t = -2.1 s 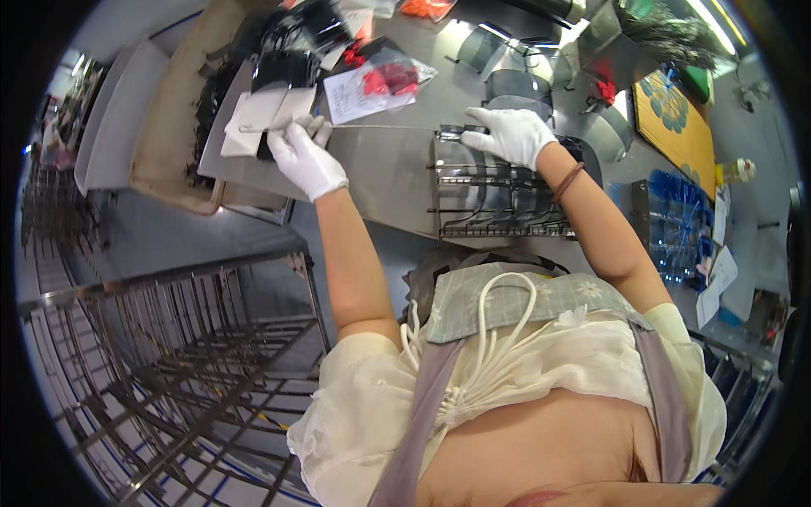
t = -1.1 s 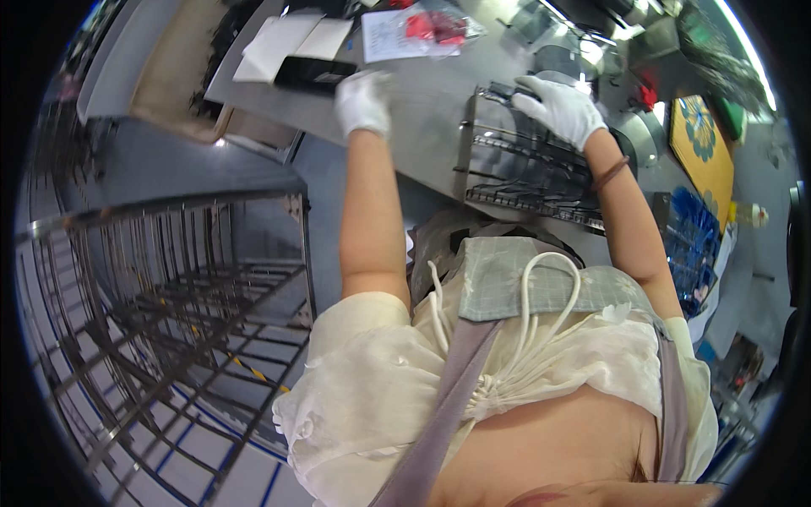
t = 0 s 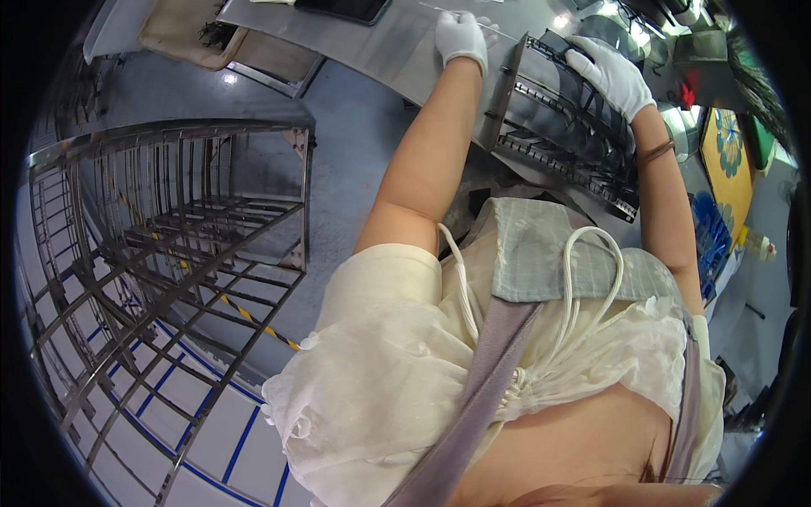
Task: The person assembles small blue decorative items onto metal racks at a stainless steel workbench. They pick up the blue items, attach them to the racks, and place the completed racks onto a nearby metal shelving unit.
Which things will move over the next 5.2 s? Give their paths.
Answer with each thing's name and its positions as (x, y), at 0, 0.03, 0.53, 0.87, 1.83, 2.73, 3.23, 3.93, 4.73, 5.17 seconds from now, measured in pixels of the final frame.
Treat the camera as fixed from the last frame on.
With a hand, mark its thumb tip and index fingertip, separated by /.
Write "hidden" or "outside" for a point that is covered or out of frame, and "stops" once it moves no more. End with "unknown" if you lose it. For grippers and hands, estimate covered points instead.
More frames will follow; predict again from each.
metal rack with dark curved visors: (564, 124) (564, 124) (569, 123) (565, 125) (558, 120) (562, 128) (562, 131) (568, 131) (525, 106) (492, 95)
thin hooked metal rod: (489, 29) (492, 29) (440, 16) (451, 24) (426, 44) (380, 27) hidden hidden hidden hidden
left hand: (459, 9)/(458, 8) (464, 14)/(463, 13) (400, 1)/(403, 0) (419, 7)/(419, 5) (381, 13)/(388, 9) (400, 18)/(396, 15) (436, 19)/(438, 16) (463, 14)/(462, 35) (418, 2)/(417, 16) outside
right hand: (569, 56)/(574, 39) (569, 55)/(574, 39) (563, 54)/(569, 39) (567, 57)/(572, 34) (580, 59)/(584, 59) (584, 64)/(585, 56) (589, 67)/(587, 57) (620, 82)/(619, 87) (613, 98)/(606, 97) (590, 84)/(579, 86)

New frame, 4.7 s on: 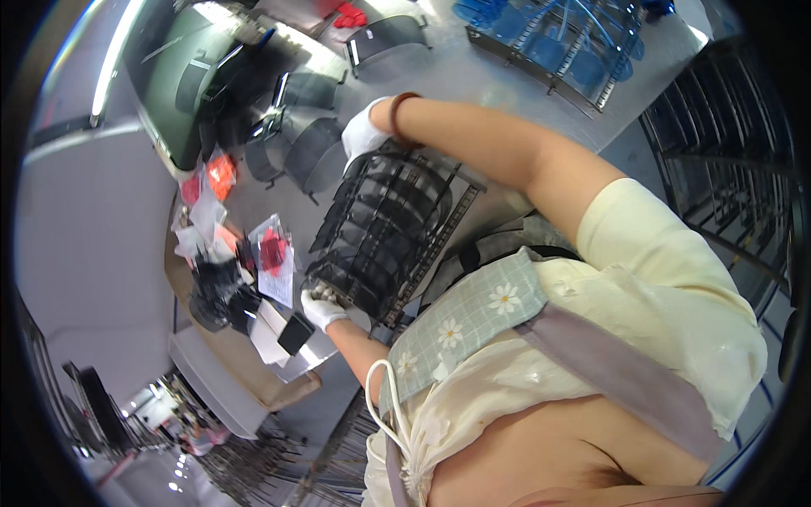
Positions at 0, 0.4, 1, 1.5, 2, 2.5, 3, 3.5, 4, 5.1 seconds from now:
metal rack with dark curved visors: (384, 234) (376, 257) (377, 254) (406, 227) (412, 220) (364, 231) (368, 206) (362, 151) (361, 152) (346, 232)
left hand: (301, 289)/(312, 293) (292, 300)/(299, 293) (307, 282)/(316, 267) (347, 268)/(336, 264) (351, 258)/(346, 252) (234, 123)/(220, 96) outside outside outside (315, 352)/(311, 352)
right hand: (356, 179)/(365, 160) (352, 189)/(360, 187) (346, 189)/(360, 183) (357, 162)/(378, 151) (373, 154)/(386, 144) (384, 235)/(353, 190) (351, 219)/(318, 181) (340, 220)/(315, 180) (341, 218)/(320, 181) (322, 273)/(293, 243)

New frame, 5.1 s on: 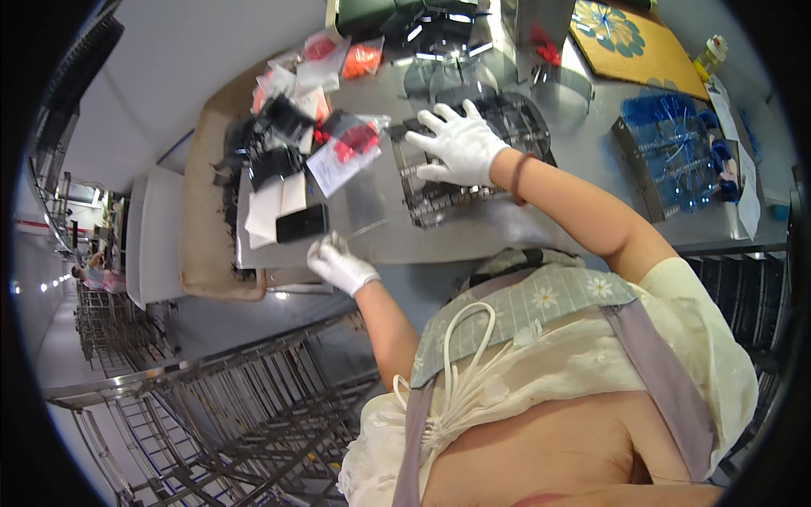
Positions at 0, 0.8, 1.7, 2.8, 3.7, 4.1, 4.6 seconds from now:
metal rack with dark curved visors: (471, 158) (466, 173) (475, 165) (465, 171) (475, 157) (479, 141) (490, 150)
thin hooked metal rod: (361, 231) (390, 221) (380, 241) hidden hidden hidden hidden
left hand: (320, 244)/(315, 242) (354, 228)/(347, 227) (359, 230)/(355, 238) (413, 246)/(405, 250) (453, 241)/(434, 218) (462, 224)/(466, 204) (480, 207)/(480, 193)
right hand: (424, 171)/(418, 133) (424, 178)/(415, 135) (489, 145)/(491, 98) (555, 186)/(555, 180) (557, 70)/(559, 70) (543, 117)/(533, 98) (513, 151)/(499, 100)

